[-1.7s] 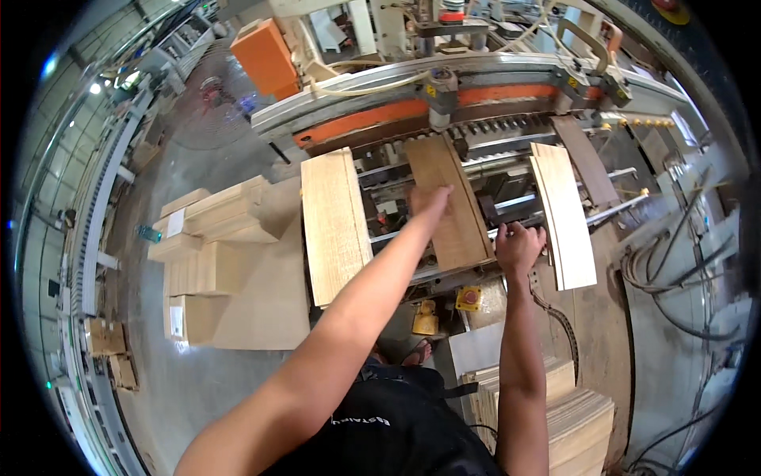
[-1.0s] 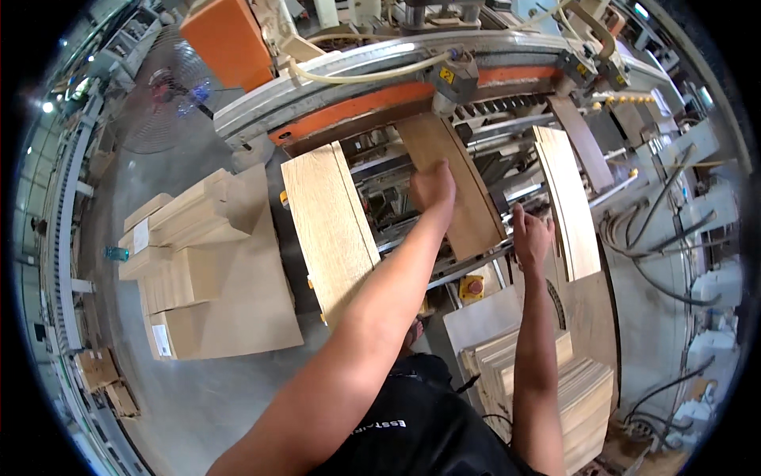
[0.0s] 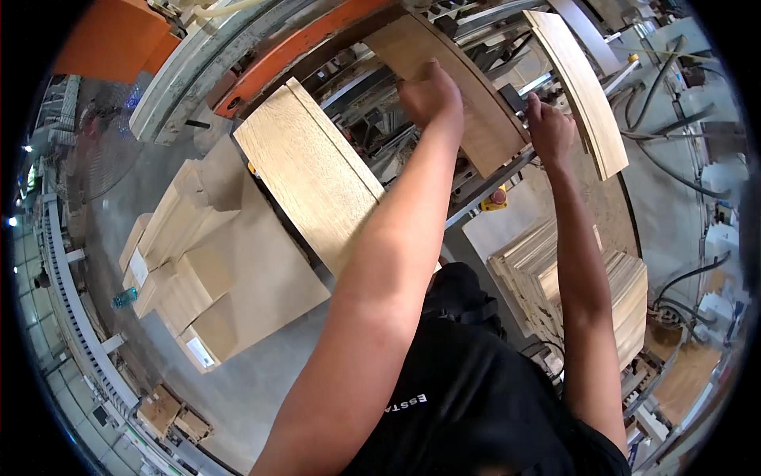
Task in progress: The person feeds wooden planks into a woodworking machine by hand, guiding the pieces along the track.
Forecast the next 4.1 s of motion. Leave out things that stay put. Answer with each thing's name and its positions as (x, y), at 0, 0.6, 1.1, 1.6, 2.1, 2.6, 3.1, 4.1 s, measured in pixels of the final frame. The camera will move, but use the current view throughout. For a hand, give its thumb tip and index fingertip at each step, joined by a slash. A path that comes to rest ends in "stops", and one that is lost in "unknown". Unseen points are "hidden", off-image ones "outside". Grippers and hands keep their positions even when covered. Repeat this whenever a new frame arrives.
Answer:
light wooden plank: (458, 93) (441, 94) (434, 91) (439, 90) (481, 95) (460, 120) (446, 92) (460, 92)
left hand: (433, 64)/(424, 82) (425, 59)/(414, 80) (413, 58)/(401, 75) (402, 101)/(394, 66) (432, 102)/(458, 73) (434, 86)/(435, 86) (409, 70)/(409, 84) (412, 62)/(424, 82)
right hand: (532, 96)/(534, 118) (522, 108)/(527, 120) (513, 99)/(519, 111) (517, 100)/(522, 112) (513, 99)/(519, 103) (523, 94)/(524, 102) (526, 98)/(527, 106) (532, 105)/(534, 110)

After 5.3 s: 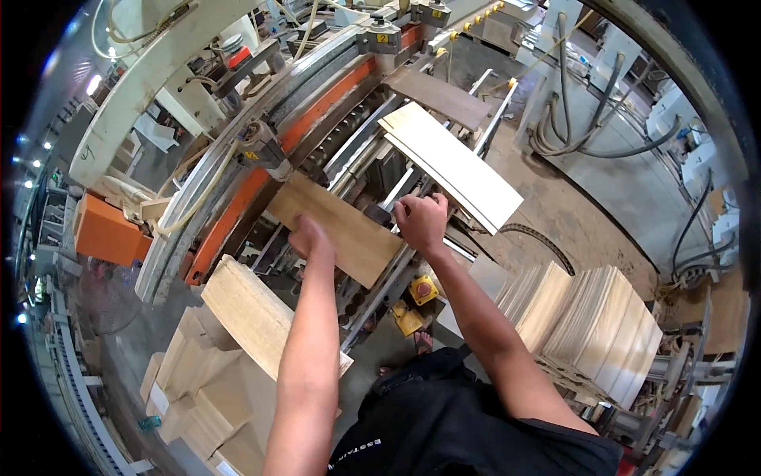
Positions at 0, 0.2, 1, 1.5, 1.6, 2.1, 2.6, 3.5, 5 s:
light wooden plank: (337, 228) (335, 227) (328, 227) (439, 242) (469, 223) (462, 162) (443, 140) (452, 157) (452, 157)
light wooden plank: (256, 313) (256, 313) (256, 313) (256, 313) (256, 313) (256, 313) (256, 313) (276, 322) (350, 221)
left hand: (298, 213)/(310, 226) (297, 215)/(307, 226) (266, 266)/(231, 268) (261, 290)/(228, 293) (261, 290)/(228, 293) (263, 289)/(230, 292) (263, 289)/(232, 292) (278, 290)/(236, 283) (327, 205)/(327, 218)
right hand: (398, 205)/(403, 208) (392, 212)/(393, 209) (377, 279)/(364, 248) (523, 240)/(509, 237) (554, 240)/(535, 232) (528, 194)/(514, 188) (490, 160)/(479, 157) (399, 192)/(403, 187) (416, 182)/(422, 190)

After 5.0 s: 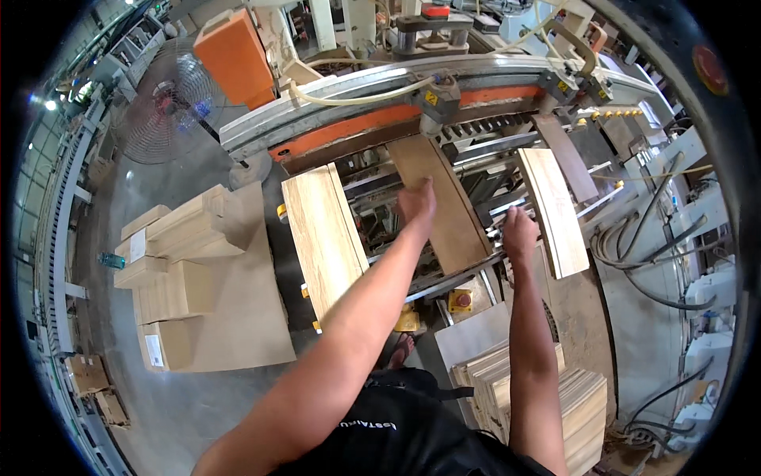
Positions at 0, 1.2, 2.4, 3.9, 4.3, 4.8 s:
left hand: (428, 177)/(418, 187) (426, 171)/(426, 184) (410, 174)/(396, 167) (395, 175)/(400, 193) (407, 168)/(415, 185) (410, 167)/(417, 186)
right hand: (514, 207)/(512, 216) (504, 213)/(510, 217) (498, 208)/(501, 210) (504, 205)/(507, 207) (508, 209)/(510, 213) (507, 216)/(513, 220)

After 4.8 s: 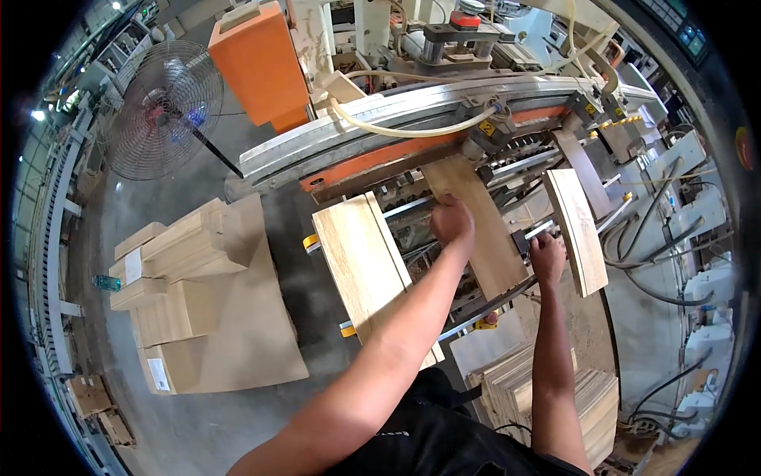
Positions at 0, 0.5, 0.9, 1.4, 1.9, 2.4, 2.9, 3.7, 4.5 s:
light wooden plank: (478, 226) (479, 228) (474, 226) (465, 225) (462, 220) (473, 238) (556, 282) (576, 220) (576, 221)
light wooden plank: (365, 267) (365, 267) (365, 267) (365, 267) (365, 267) (365, 267) (365, 267) (371, 279) (450, 228)
left hand: (446, 192)/(450, 210) (446, 192)/(454, 210) (441, 188)/(448, 206) (432, 186)/(436, 201) (446, 182)/(431, 184) (396, 258)/(344, 239) (394, 255)/(348, 237) (403, 270)/(373, 236) (444, 207)/(424, 209)
right hand: (534, 238)/(539, 241) (533, 241)/(537, 247) (534, 237)/(536, 241) (470, 293)/(494, 261) (459, 297)/(485, 252) (478, 305)/(494, 273) (600, 313)/(588, 302) (596, 254)/(593, 248) (527, 236)/(526, 233)

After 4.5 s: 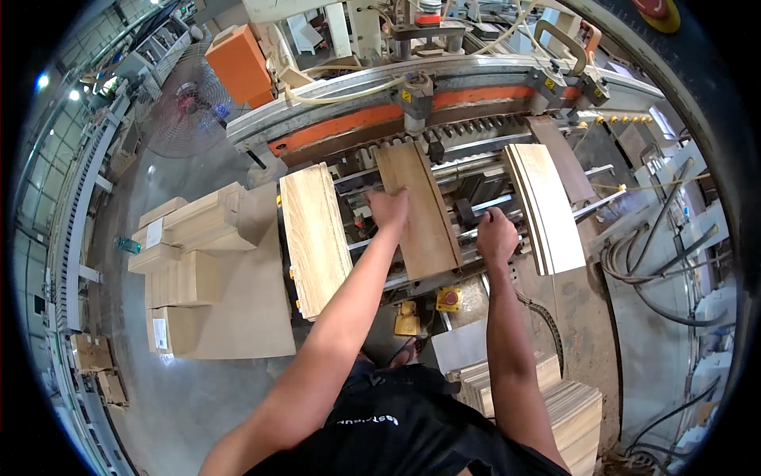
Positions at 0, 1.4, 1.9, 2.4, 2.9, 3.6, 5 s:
light wooden plank: (417, 209) (433, 203) (442, 205) (435, 201) (430, 196) (430, 177) (441, 207)
left hand: (407, 187)/(392, 189) (421, 180)/(425, 193) (426, 177)/(429, 190) (412, 186)/(404, 187) (408, 207)/(414, 182) (415, 164)/(412, 161) (416, 177)/(417, 191)
right hand: (486, 216)/(488, 215) (487, 231)/(497, 232) (493, 238)/(503, 241) (479, 220)/(487, 225) (483, 220)/(492, 224) (485, 217)/(493, 221) (494, 226)/(500, 229)

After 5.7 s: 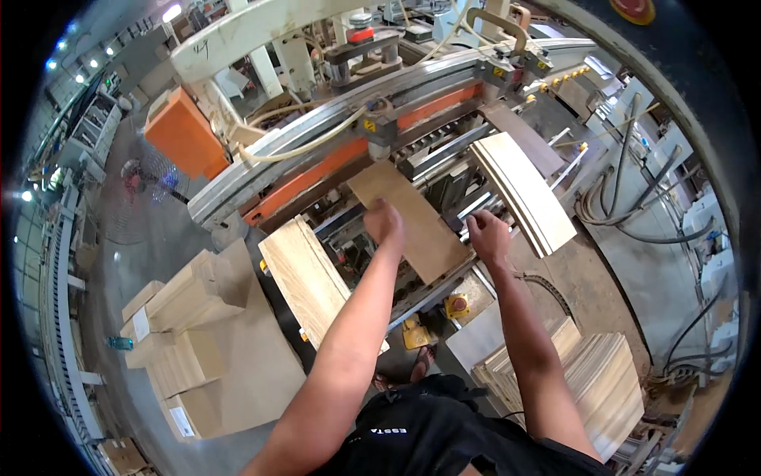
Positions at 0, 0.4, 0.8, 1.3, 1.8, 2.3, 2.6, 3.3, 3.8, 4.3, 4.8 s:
light wooden plank: (410, 221) (400, 219) (393, 219) (400, 218) (463, 265) (539, 272) (541, 217) (531, 192) stops
light wooden plank: (308, 280) (308, 280) (308, 280) (308, 280) (351, 274) (385, 240) (398, 230) (411, 220) stops
left hand: (379, 198)/(384, 210) (370, 199)/(373, 212) (375, 204)/(355, 206) (339, 278)/(298, 266) (369, 258)/(349, 243) (392, 222)/(374, 218) (382, 218)/(380, 218) (397, 207)/(389, 215) stops
right hand: (469, 223)/(473, 220) (409, 292)/(424, 250) (416, 283)/(425, 239) (421, 281)/(426, 243) (515, 297)/(512, 298) (593, 312)/(580, 299) (594, 272)/(581, 261) (569, 222)/(561, 216) (521, 215)/(526, 204) (477, 228)/(487, 227) (474, 233)/(486, 230)

